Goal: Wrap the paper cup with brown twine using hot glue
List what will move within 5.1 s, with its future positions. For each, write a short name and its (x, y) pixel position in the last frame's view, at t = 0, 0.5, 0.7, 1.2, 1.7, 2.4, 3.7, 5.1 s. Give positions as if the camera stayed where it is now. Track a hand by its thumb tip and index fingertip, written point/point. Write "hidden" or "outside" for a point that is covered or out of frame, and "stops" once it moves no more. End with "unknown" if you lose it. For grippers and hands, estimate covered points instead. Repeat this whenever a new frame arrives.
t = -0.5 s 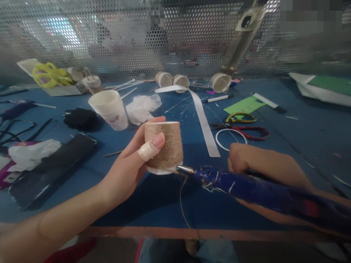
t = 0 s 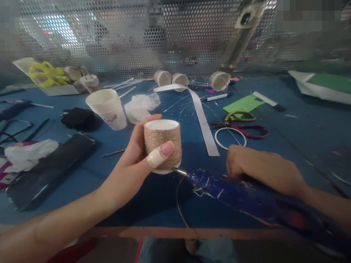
blue hot glue gun: (265, 196) (261, 199) (262, 196) (263, 196) (264, 197) (266, 197) (266, 200) (205, 156)
left hand: (167, 142)/(163, 118) (159, 134)/(160, 116) (159, 133)/(160, 118) (157, 133)/(161, 118) (166, 132)/(163, 119) (163, 136)/(167, 125) (161, 133)/(168, 123) (171, 144)/(167, 126)

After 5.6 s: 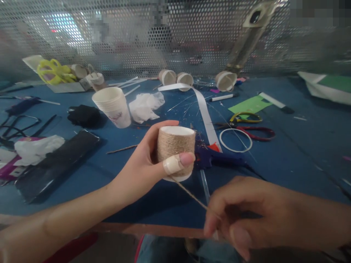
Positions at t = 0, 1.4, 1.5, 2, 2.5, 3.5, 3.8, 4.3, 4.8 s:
twine-wrapped paper cup: (176, 153) (185, 160) (186, 161) (190, 163) (194, 166) (177, 149) (175, 149) (175, 151) (173, 147)
blue hot glue gun: (210, 157) (210, 157) (210, 157) (210, 157) (210, 157) (204, 150) (222, 138) (248, 116) (258, 147)
brown twine strand: (199, 201) (212, 178) (212, 178) (213, 179) (213, 182) (197, 194) stops
left hand: (188, 156)/(179, 126) (196, 148)/(190, 134) (198, 147)/(190, 134) (215, 149)/(193, 134) (213, 161)/(195, 133) (181, 136)/(177, 127) (174, 132)/(175, 126) (175, 131)/(179, 129) (167, 126)/(179, 132)
right hand: (228, 252)/(205, 244) (217, 178)/(226, 195) (216, 177)/(225, 195) (216, 178)/(229, 195) (214, 180)/(221, 196) (225, 159)/(213, 148) (232, 147)/(227, 137) (230, 127)/(237, 122) unknown

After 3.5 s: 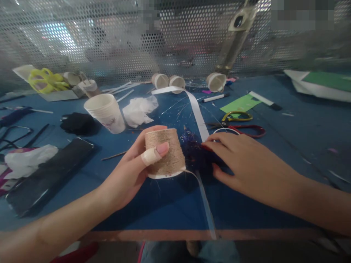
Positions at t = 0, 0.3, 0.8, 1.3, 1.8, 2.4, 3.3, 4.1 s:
twine-wrapped paper cup: (165, 153) (164, 154) (163, 155) (161, 152) (160, 153) (160, 154) (161, 153) (157, 152)
blue hot glue gun: (196, 152) (212, 140) (233, 117) (243, 146) (257, 189) (251, 199) (252, 202) (254, 197)
left hand: (167, 142)/(166, 132) (160, 138)/(164, 130) (159, 137)/(167, 134) (153, 133)/(167, 136) (155, 132)/(162, 131) (156, 135)/(162, 131) (165, 136)/(160, 128) (156, 136)/(158, 128)
right hand: (215, 159)/(204, 149) (221, 148)/(215, 138) (217, 129)/(224, 123) unknown

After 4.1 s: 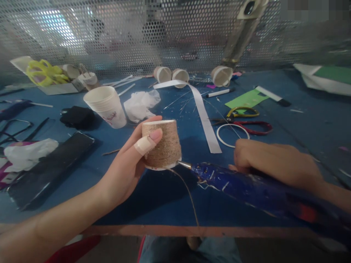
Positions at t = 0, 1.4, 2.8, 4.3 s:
blue hot glue gun: (266, 194) (266, 201) stops
left hand: (162, 126)/(163, 120) (165, 126)/(169, 123) (154, 124)/(166, 120) (153, 124)/(165, 121)
right hand: (233, 161)/(249, 178) (234, 164)/(252, 182) (233, 166)/(254, 183) (233, 170)/(256, 184)

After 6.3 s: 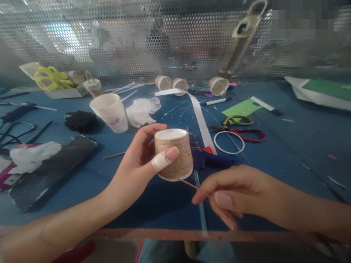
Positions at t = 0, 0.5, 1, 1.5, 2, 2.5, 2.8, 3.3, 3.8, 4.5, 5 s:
twine-wrapped paper cup: (173, 155) (180, 162) (183, 166) (184, 164) (188, 164) (191, 165) (192, 162) (193, 164) (186, 171) (172, 157) (165, 157)
blue hot glue gun: (203, 159) (203, 159) (203, 159) (203, 159) (203, 159) (203, 159) (203, 159) (203, 159) (203, 159) (203, 151) (217, 132)
brown twine strand: (194, 186) (203, 195) (210, 187) (215, 179) (212, 177) (212, 177) (213, 176) (214, 175) (208, 184) (187, 198) (187, 198)
left hand: (178, 145)/(166, 131) (185, 152)/(172, 136) (182, 151)/(175, 140) (180, 146)/(176, 138) (182, 146)/(180, 138) (182, 146)/(184, 138) (182, 142)/(185, 135) (177, 144)/(186, 136) (184, 161)/(185, 140) (163, 140)/(173, 129) (167, 140)/(168, 131)
right hand: (208, 197)/(194, 210) (211, 202)/(215, 215) (216, 184)/(221, 197) (221, 173)/(229, 187) (212, 173)/(220, 186) (211, 175)/(219, 187) (215, 175)/(221, 187) (214, 172)/(220, 184) (210, 178)/(215, 187) (222, 159)/(211, 148) (220, 143)/(219, 130)

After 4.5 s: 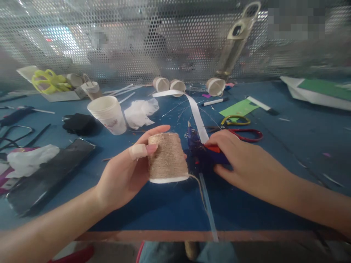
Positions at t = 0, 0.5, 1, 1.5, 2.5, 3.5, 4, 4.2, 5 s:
twine-wrapped paper cup: (168, 158) (162, 159) (161, 153) (162, 152) (161, 151) (160, 150) (161, 153) stops
blue hot glue gun: (200, 151) (213, 132) (251, 145) (260, 180) (257, 191) (251, 189) (253, 197) (254, 196) (260, 195)
left hand: (159, 141)/(169, 130) (163, 142)/(164, 132) (159, 137)/(163, 130) (158, 135)/(165, 131) (162, 137)/(161, 128) (167, 140)/(159, 128) (170, 141)/(162, 127) (165, 143)/(163, 128) (161, 137)/(164, 129)
right hand: (219, 159)/(208, 148) (217, 143)/(216, 131) (212, 159)/(227, 165) (225, 177)/(240, 185) (226, 175)/(243, 182) (224, 174)/(241, 181) (223, 174)/(240, 185) (223, 174)/(241, 184) (227, 176)/(249, 185)

